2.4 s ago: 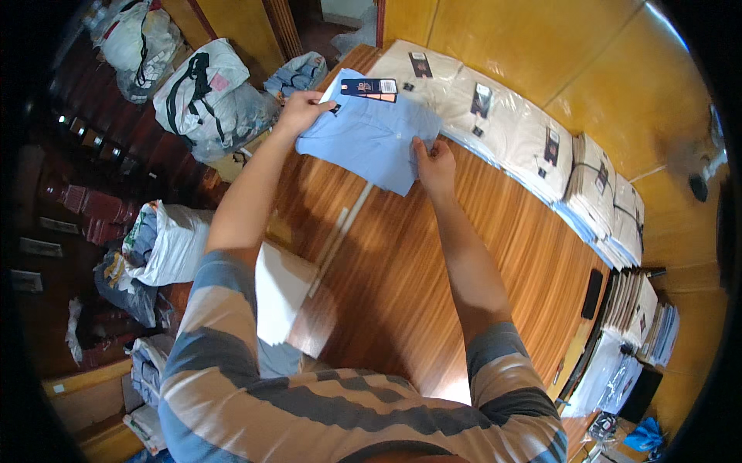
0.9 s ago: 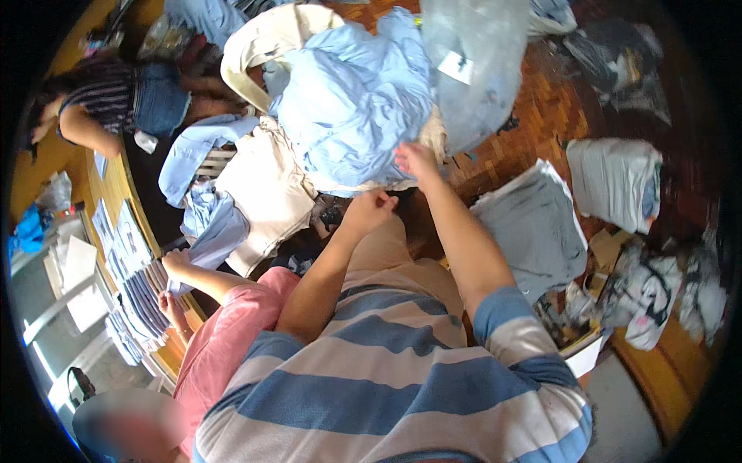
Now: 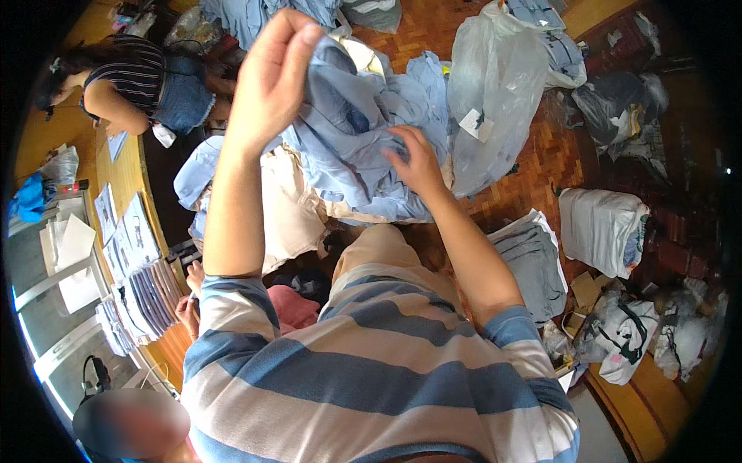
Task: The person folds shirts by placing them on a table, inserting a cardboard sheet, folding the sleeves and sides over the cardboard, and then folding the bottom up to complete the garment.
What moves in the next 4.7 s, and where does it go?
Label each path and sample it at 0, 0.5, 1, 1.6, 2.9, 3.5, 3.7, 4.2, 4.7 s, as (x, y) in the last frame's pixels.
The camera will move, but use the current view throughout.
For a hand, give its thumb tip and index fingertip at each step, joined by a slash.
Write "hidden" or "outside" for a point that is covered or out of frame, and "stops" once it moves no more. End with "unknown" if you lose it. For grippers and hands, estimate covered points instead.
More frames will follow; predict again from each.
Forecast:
light blue long-sleeved buttoned shirt: (342, 122) (384, 128) (593, 273) (546, 438) (609, 332) (615, 338) (513, 308) outside outside
left hand: (303, 33)/(307, 35) (358, 87)/(334, 34) (687, 273)/(692, 255) (611, 388)/(612, 393) (669, 359)/(678, 338) (633, 176)/(642, 159) (519, 185)/(528, 172) (661, 359)/(672, 342) outside
right hand: (382, 154)/(390, 131) (420, 88)/(414, 109) (557, 296)/(566, 294) (549, 453)/(555, 451) (555, 376)/(566, 374) (581, 415)/(590, 413) (503, 390)/(513, 385) outside outside

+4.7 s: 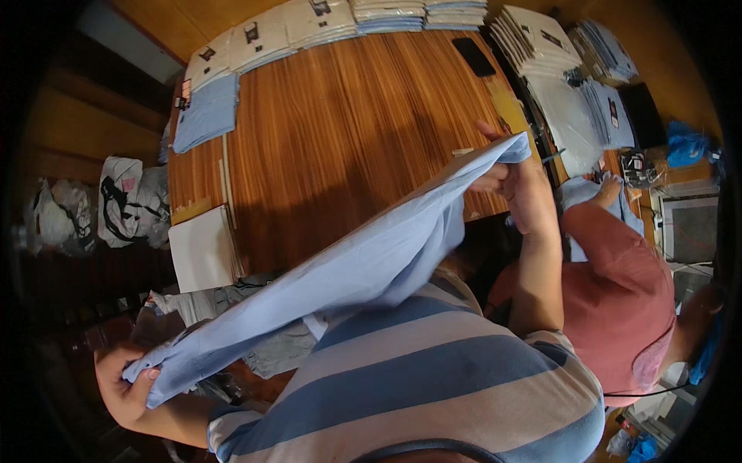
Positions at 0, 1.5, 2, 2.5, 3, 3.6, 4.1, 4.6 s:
light blue long-sleeved buttoned shirt: (354, 264) (257, 18) (336, 157) (355, 166) (380, 160) (370, 134) (361, 161) (349, 154)
left hand: (151, 374)/(136, 358) (108, 177)/(95, 149) (289, 228)/(259, 205) (303, 176)/(293, 151) unknown
right hand: (526, 134)/(482, 132) outside (487, 177)/(494, 180) (462, 122)/(475, 125) (449, 61)/(456, 70) (423, 71)/(429, 54) (477, 193)/(494, 169) (340, 166)/(342, 159)

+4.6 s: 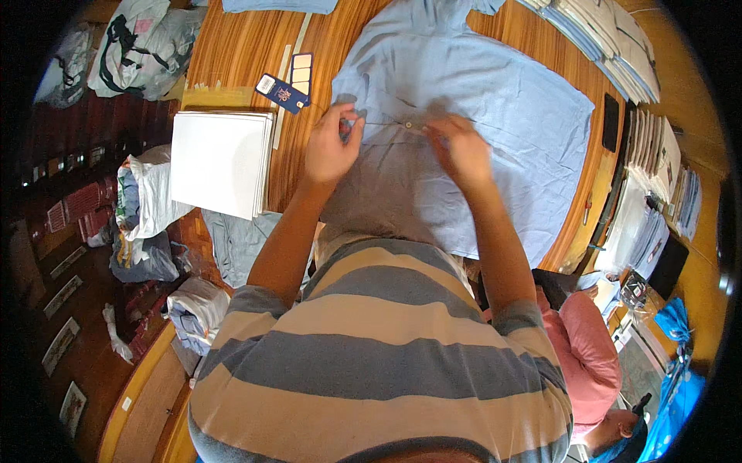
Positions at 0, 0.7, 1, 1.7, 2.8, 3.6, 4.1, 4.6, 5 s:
left hand: (362, 125)/(350, 108) (392, 96)/(391, 72) (394, 110)/(389, 106) (391, 128)/(398, 111) (382, 135)/(378, 123) (373, 135)/(371, 122) (370, 135)/(369, 122) (377, 133)/(378, 121) (376, 128)/(376, 116)
right hand: (437, 139)/(443, 133) (423, 131)/(430, 125) (425, 137)/(434, 128) stops

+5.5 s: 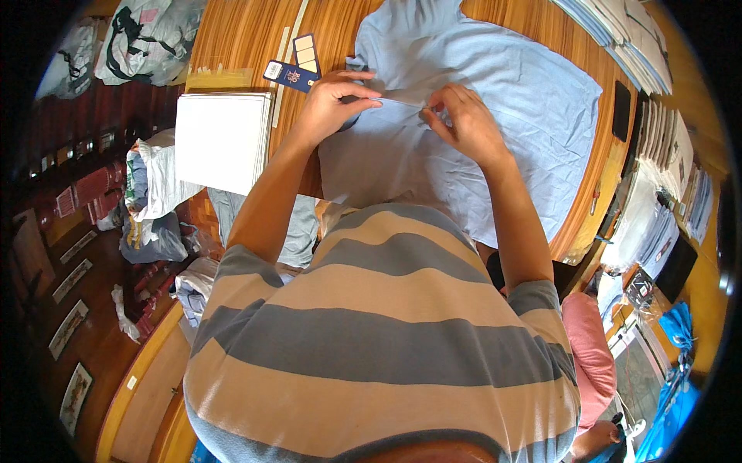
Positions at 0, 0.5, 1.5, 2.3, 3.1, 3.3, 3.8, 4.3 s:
light blue long-sleeved buttoned shirt: (458, 125) (458, 129) (475, 139) (473, 136) (470, 138) (472, 139) (480, 133) (477, 134)
small yellow thread snips: (595, 199) (595, 199) (595, 199) (596, 195) (593, 207) (570, 191) (457, 133) (470, 126)
left hand: (376, 105)/(377, 95) (370, 116)/(358, 62) (422, 123)/(421, 111) (423, 120)/(421, 116) (421, 111)/(420, 107) (427, 113)/(423, 107) (433, 113)/(426, 107) (417, 163)/(410, 162)
right hand: (429, 114)/(438, 107) (537, 181)/(562, 172) (573, 197)/(580, 195) (594, 186)/(598, 194) (591, 197)/(592, 201) (567, 165)/(567, 161) (446, 138)/(458, 129) (467, 130)/(480, 124)

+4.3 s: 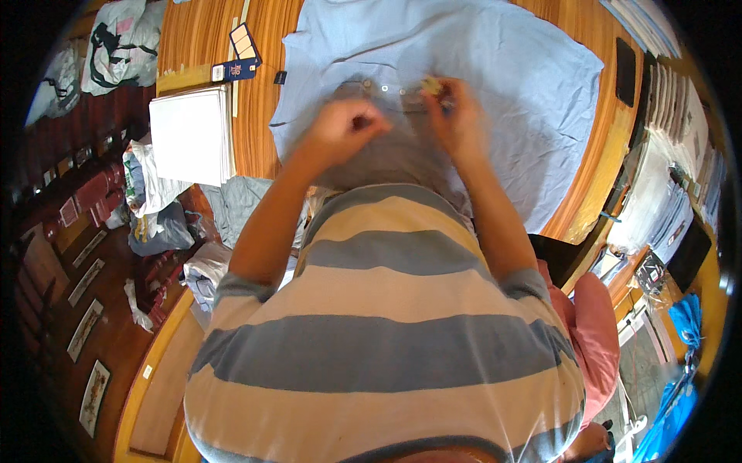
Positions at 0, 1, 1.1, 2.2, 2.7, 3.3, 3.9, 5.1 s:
light blue long-sleeved buttoned shirt: (446, 98) (436, 107) (437, 111) (455, 55) (443, 97) (428, 177) outside (406, 90)
small yellow thread snips: (432, 89) (599, 160) stops
left hand: (378, 135)/(372, 135) (307, 202)/(309, 196) (276, 211)/(278, 205) (351, 145)/(328, 139) (272, 165)/(278, 175) (143, 97)/(159, 99) (84, 54)/(109, 48) (349, 63)/(333, 25)
right hand: (435, 95)/(449, 86) (537, 209)/(540, 221) (549, 216)/(546, 223) (560, 156)/(575, 164) (601, 198)/(614, 186) (665, 182)/(666, 161) unknown

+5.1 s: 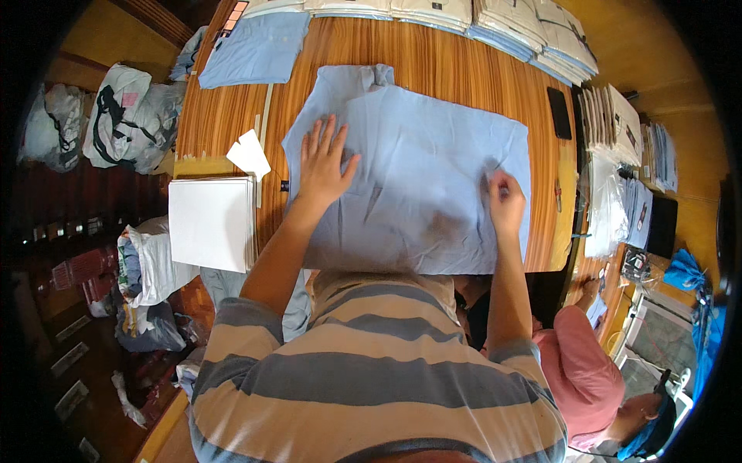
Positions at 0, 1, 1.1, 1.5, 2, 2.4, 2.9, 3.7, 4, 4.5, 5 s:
light blue long-sleeved buttoned shirt: (406, 179) (408, 167) (412, 171) (425, 163) (415, 166) (356, 193) (343, 198) (409, 170) (405, 169) (400, 205) (382, 172)
cardboard sheet: (210, 223) (210, 223) (210, 223) (210, 223) (210, 223) (210, 223) (195, 229) (498, 219) (501, 210) (379, 163) (474, 164)
left hand: (358, 160)/(345, 127) (373, 163)/(353, 123) (372, 157)/(356, 121) (388, 85)/(380, 56) (327, 254)/(310, 218) (329, 279)/(307, 252) (216, 310)/(181, 306) (317, 166)/(307, 134) (313, 169)/(308, 137) (316, 227)/(308, 198) (321, 210)/(306, 178)
right hand: (493, 178)/(498, 175) (474, 123)/(490, 103) (486, 140)/(508, 123) (492, 103)/(520, 88) (499, 250)/(520, 227) (302, 237)/(287, 209) (229, 256)/(228, 245) (524, 238)/(526, 228) (528, 233)/(528, 223) (418, 166)/(420, 158) (507, 180)/(508, 173)

